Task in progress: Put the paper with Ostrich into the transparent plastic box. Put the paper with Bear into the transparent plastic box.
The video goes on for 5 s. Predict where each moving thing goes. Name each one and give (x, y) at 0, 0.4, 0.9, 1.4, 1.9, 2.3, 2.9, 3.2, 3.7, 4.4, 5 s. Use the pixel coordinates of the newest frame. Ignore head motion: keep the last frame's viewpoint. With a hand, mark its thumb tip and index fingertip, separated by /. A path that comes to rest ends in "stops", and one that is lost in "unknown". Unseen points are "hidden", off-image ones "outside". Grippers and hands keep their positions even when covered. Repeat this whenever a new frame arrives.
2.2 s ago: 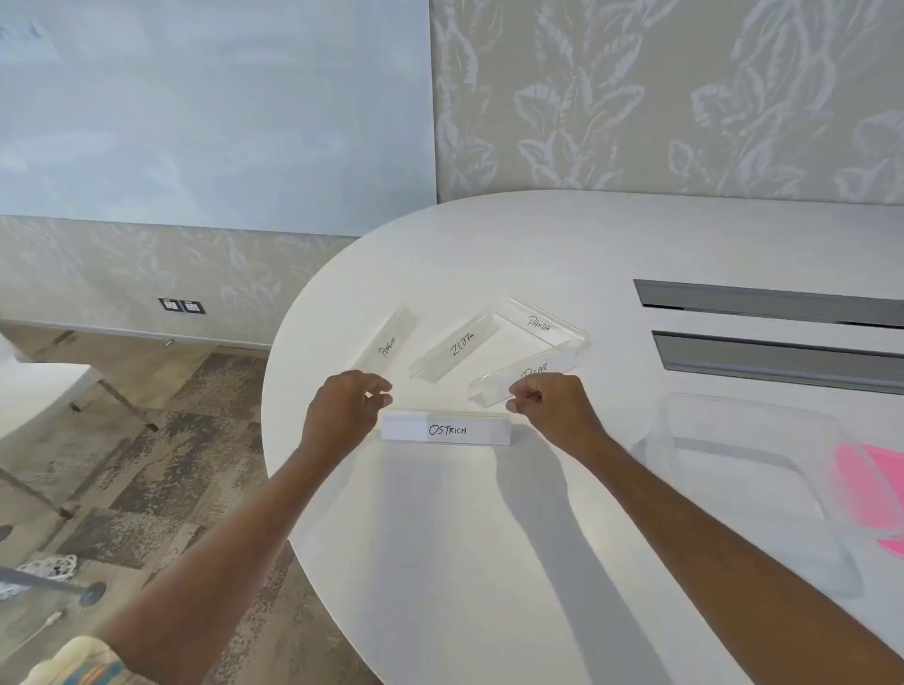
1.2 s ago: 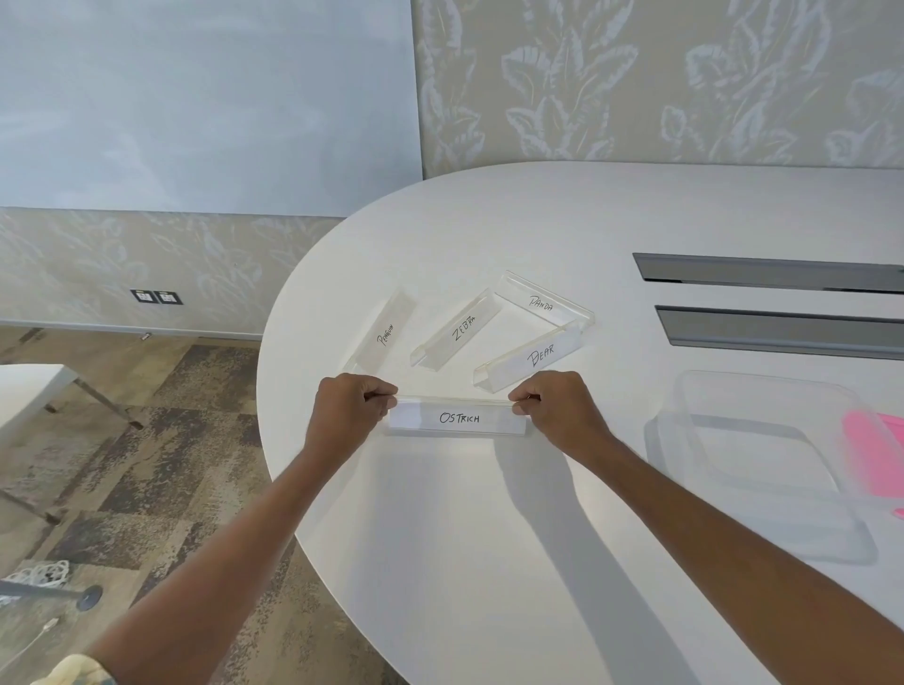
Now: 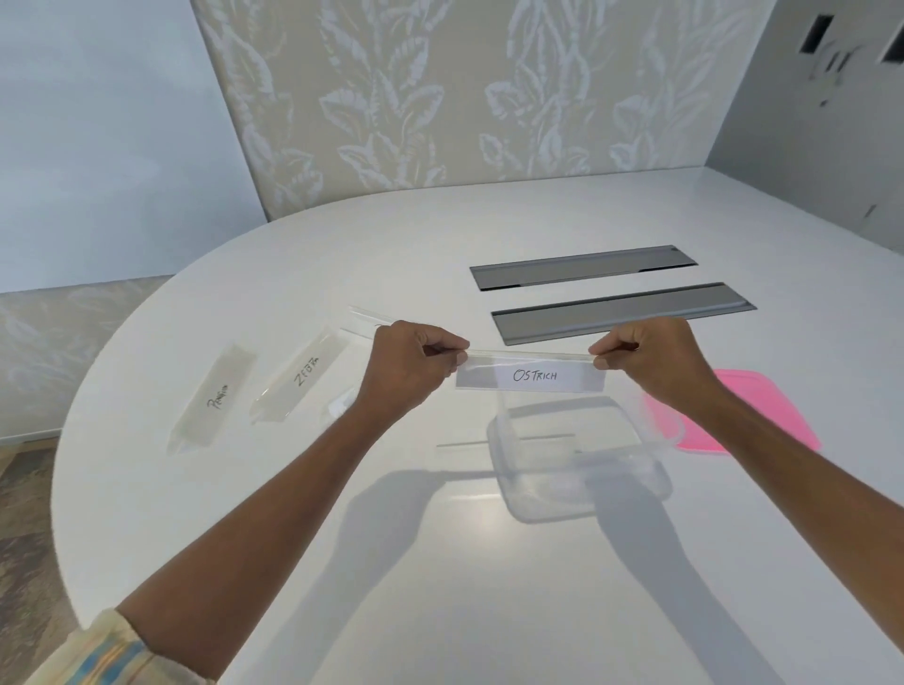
Ostrich name card: (531, 373) (559, 384) (562, 396) (570, 398) (551, 405) (545, 412) (533, 423) (531, 421) (571, 415) stops
Bear name card: (343, 404) (343, 404) (343, 404) (343, 404) (343, 404) (343, 404) (343, 404) (343, 404) (343, 404) (373, 383) (374, 382)
left hand: (456, 357)/(461, 346) (497, 363)/(506, 355) (507, 368)/(520, 364) (511, 375)/(529, 370) (524, 384)/(535, 381) (517, 392)/(527, 388) (501, 379)/(499, 369) (501, 378)/(500, 369) (429, 374)/(427, 364) (329, 405)/(314, 398) (317, 406)/(319, 399)
right hand: (604, 365)/(598, 353) (623, 388)/(616, 373) (636, 392)/(623, 399) (619, 397)/(606, 390) (560, 419)/(550, 381) (560, 418)/(554, 398) (557, 423)/(551, 408) (559, 420)/(548, 405) (527, 356)/(521, 338) (412, 353)/(414, 337) (420, 347)/(423, 344)

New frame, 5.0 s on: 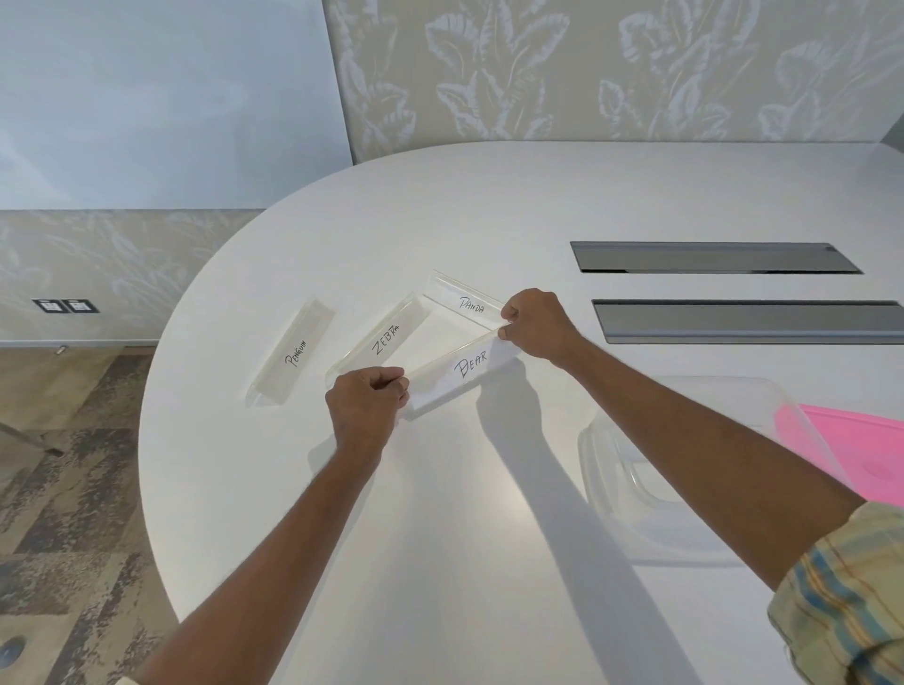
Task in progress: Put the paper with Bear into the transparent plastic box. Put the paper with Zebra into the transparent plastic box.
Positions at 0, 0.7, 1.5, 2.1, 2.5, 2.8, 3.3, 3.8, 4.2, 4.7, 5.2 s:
Bear name card: (460, 369) (544, 340) (716, 415) (743, 471) (742, 482) (730, 489) (688, 489) (683, 493) (702, 494) stops
left hand: (397, 386)/(400, 378) (467, 344)/(463, 330) (645, 394)/(648, 374) (680, 437)/(688, 420) (681, 450)/(686, 432) (659, 462)/(670, 452) (631, 464)/(643, 454) (631, 457)/(640, 448) (648, 415)/(644, 414) (468, 339)/(459, 342) (341, 356)/(319, 352)
right hand: (514, 335)/(518, 331) (634, 304)/(639, 294) (800, 418)/(809, 394) (751, 423)/(748, 390) (754, 431)/(750, 400) (747, 442)/(741, 412) (709, 492)/(692, 462) (706, 491)/(688, 466) (697, 473)/(687, 443) (565, 337)/(568, 336) (437, 304)/(451, 301)

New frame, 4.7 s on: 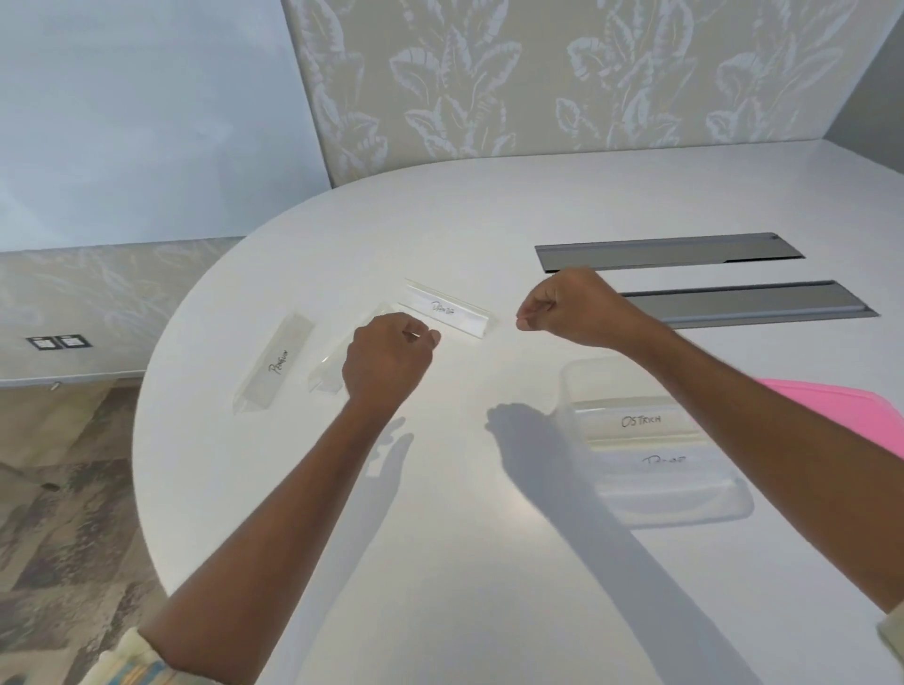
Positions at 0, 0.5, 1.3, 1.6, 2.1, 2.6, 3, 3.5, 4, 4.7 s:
Zebra name card: (333, 366) (333, 366) (351, 348) (353, 344) (424, 317) (581, 333) (666, 368) (663, 396) (658, 397) (657, 409)
left hand: (428, 332)/(421, 336) (318, 357)/(298, 357) (324, 372)/(306, 386) (314, 368)/(313, 360) (370, 329)/(354, 318) (521, 328)/(504, 316) (607, 349)/(584, 338) (617, 328)/(594, 367) (633, 358)/(606, 370) (629, 432)/(606, 413)
right hand: (515, 324)/(519, 324) (406, 307)/(420, 304) (387, 312)/(393, 305) (398, 309)/(411, 308) (486, 283)/(504, 277) (663, 308)/(688, 314) (743, 350)/(749, 354) (727, 371)/(729, 364) (744, 387)/(720, 363) (748, 389)/(726, 385)

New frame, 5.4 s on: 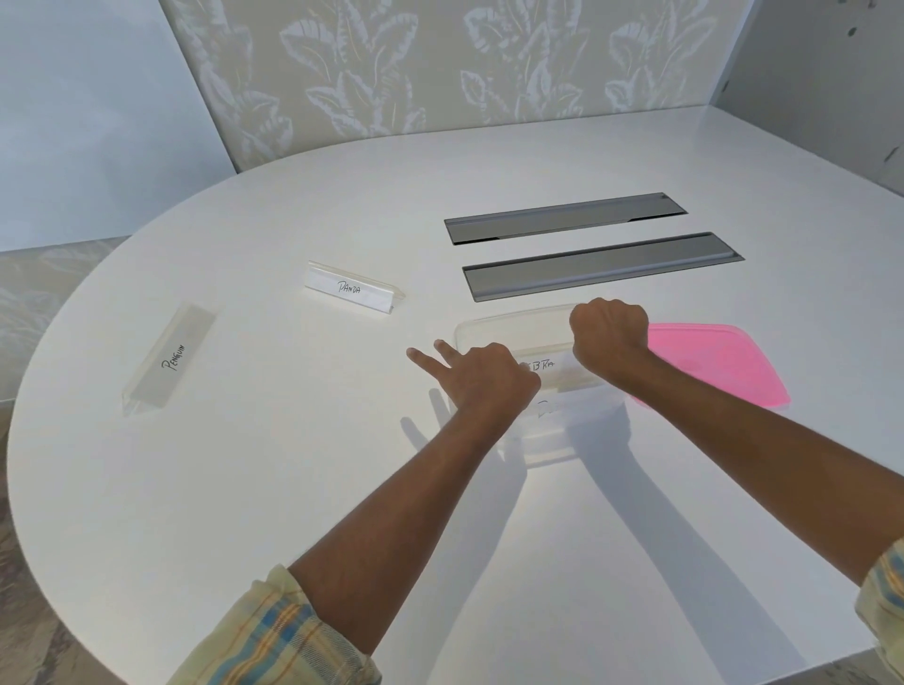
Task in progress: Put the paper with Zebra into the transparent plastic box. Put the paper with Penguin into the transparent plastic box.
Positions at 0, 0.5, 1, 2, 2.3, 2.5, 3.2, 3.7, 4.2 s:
Penguin name card: (171, 357) (171, 357) (171, 357) (171, 347) (172, 353) (172, 353) (190, 345) (264, 306) (418, 307)
left hand: (516, 367)/(501, 385) (486, 329)/(482, 332) (295, 311)/(284, 300) (153, 374)/(118, 369) (144, 381)/(130, 381) (136, 389)/(126, 401) (129, 372)/(135, 363) (197, 326)/(208, 313) (358, 318)/(362, 296)
right hand: (602, 337)/(587, 340) (584, 324)/(570, 317) (409, 269)/(403, 267) (209, 314)/(178, 300) (206, 322)/(173, 316) (209, 322)/(180, 317) (238, 316)/(223, 308) (319, 286)/(305, 271) (480, 293)/(467, 272)

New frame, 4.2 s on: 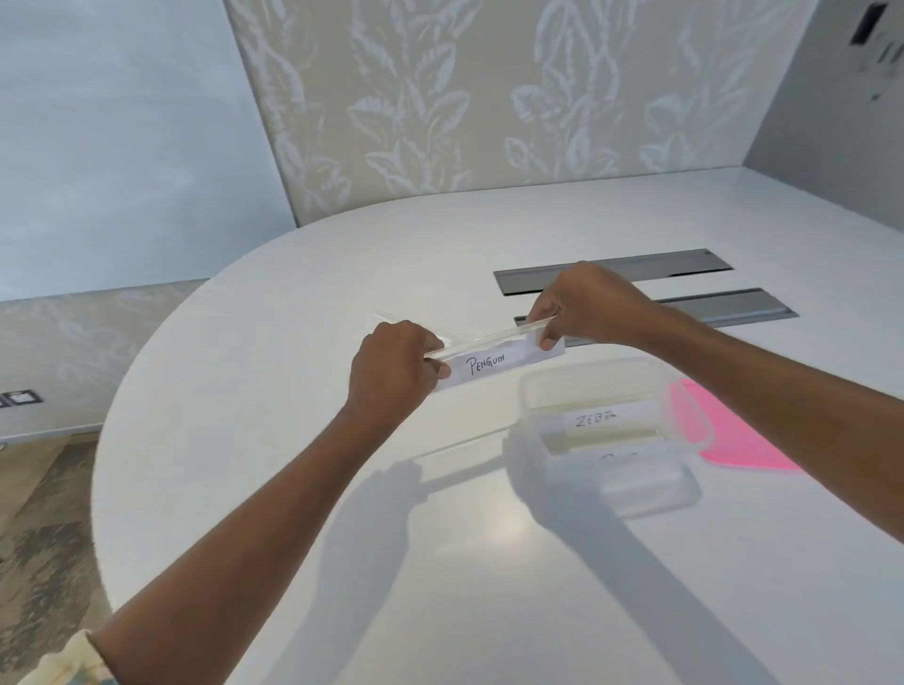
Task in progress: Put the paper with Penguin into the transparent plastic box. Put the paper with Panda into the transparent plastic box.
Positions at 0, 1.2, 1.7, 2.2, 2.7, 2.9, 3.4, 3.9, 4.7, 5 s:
Penguin name card: (493, 359) (620, 449) (613, 461) stops
Panda name card: (410, 334) (410, 334) (410, 334) (410, 334) (410, 334) (410, 334) (409, 334) (408, 336) (436, 327) (474, 324)
left hand: (439, 368)/(441, 347) (576, 453)/(566, 427) (556, 452)/(561, 440) (526, 381)/(523, 368) (390, 338)/(396, 309) (376, 332)/(382, 301) (364, 320)/(384, 303) (362, 325)/(381, 316) (372, 324)/(388, 310) (413, 324)/(423, 303)
right hand: (554, 347)/(540, 327) (672, 439)/(658, 412) (679, 437)/(657, 430) (602, 389)/(600, 370) (452, 327)/(461, 310) (430, 327)/(442, 303) (432, 340)/(441, 328) (438, 347)/(442, 331) (477, 332)/(475, 311) (523, 332)/(514, 308)

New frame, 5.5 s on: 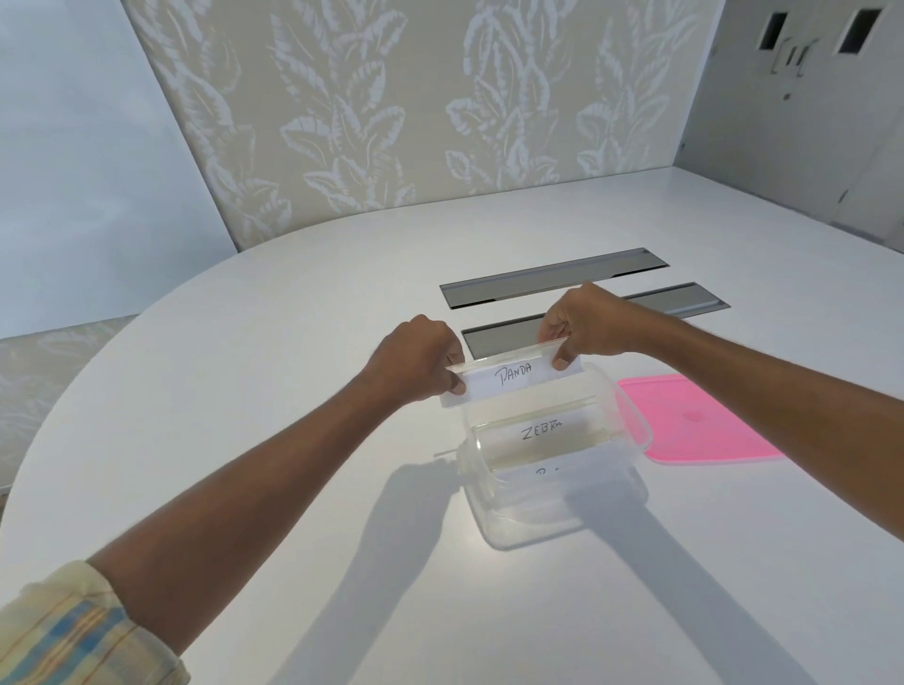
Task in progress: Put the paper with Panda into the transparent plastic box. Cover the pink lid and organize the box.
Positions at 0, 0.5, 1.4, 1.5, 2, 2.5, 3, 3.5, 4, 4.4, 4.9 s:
Panda name card: (511, 373) (544, 403) (544, 423) stops
pink plastic lid: (696, 419) (696, 419) (696, 419) (696, 419) (696, 419) (697, 415) (694, 416) (713, 375) (660, 353) (594, 322) (577, 351)
left hand: (454, 388)/(453, 363) (498, 415)/(492, 390) (514, 426)/(503, 400) (528, 405)/(517, 387) (709, 404)/(695, 367) (724, 465)/(706, 440) (728, 485)/(707, 458) (789, 398)/(742, 416) (674, 267)/(677, 311) (586, 308)/(597, 319) (510, 339)/(527, 345)
right hand: (563, 370)/(548, 343) (592, 402)/(577, 376) (586, 418)/(570, 394) (589, 407)/(575, 385) (701, 368)/(701, 367) (777, 412)/(789, 410) (772, 419)/(797, 431) (804, 360)/(800, 350) (671, 319)/(671, 301) (613, 332)/(611, 327) (650, 326)/(654, 325)

